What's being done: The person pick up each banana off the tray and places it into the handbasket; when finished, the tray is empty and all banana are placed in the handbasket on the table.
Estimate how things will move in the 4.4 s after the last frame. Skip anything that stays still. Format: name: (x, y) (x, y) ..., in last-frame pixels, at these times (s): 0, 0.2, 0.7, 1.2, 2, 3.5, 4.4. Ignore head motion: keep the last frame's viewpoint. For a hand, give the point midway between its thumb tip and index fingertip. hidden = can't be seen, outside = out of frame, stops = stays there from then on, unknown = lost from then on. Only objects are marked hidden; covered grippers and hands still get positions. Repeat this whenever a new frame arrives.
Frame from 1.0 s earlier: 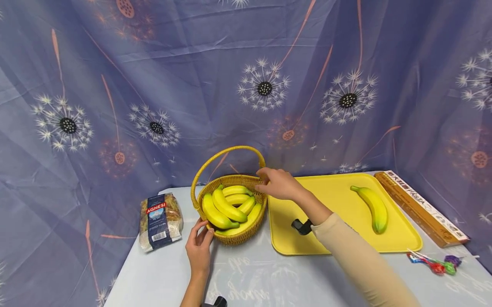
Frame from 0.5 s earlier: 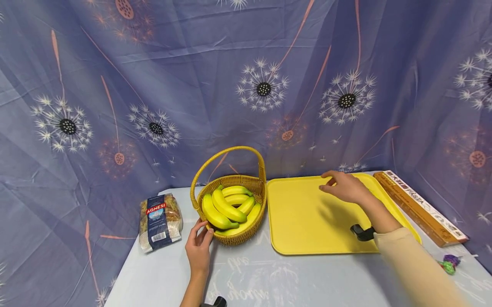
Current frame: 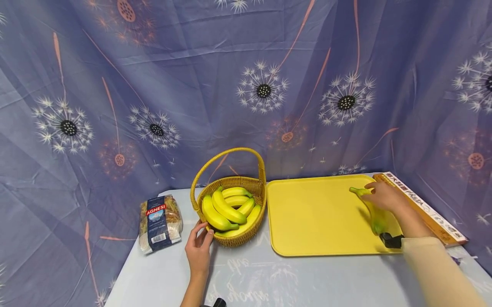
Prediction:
yellow banana with green tips: (372, 207) (368, 207) (356, 207) (345, 204) (342, 204) (270, 190) (231, 187)
right hand: (365, 195) (372, 201) (363, 206) (354, 207) (351, 209) (274, 193) (230, 186)

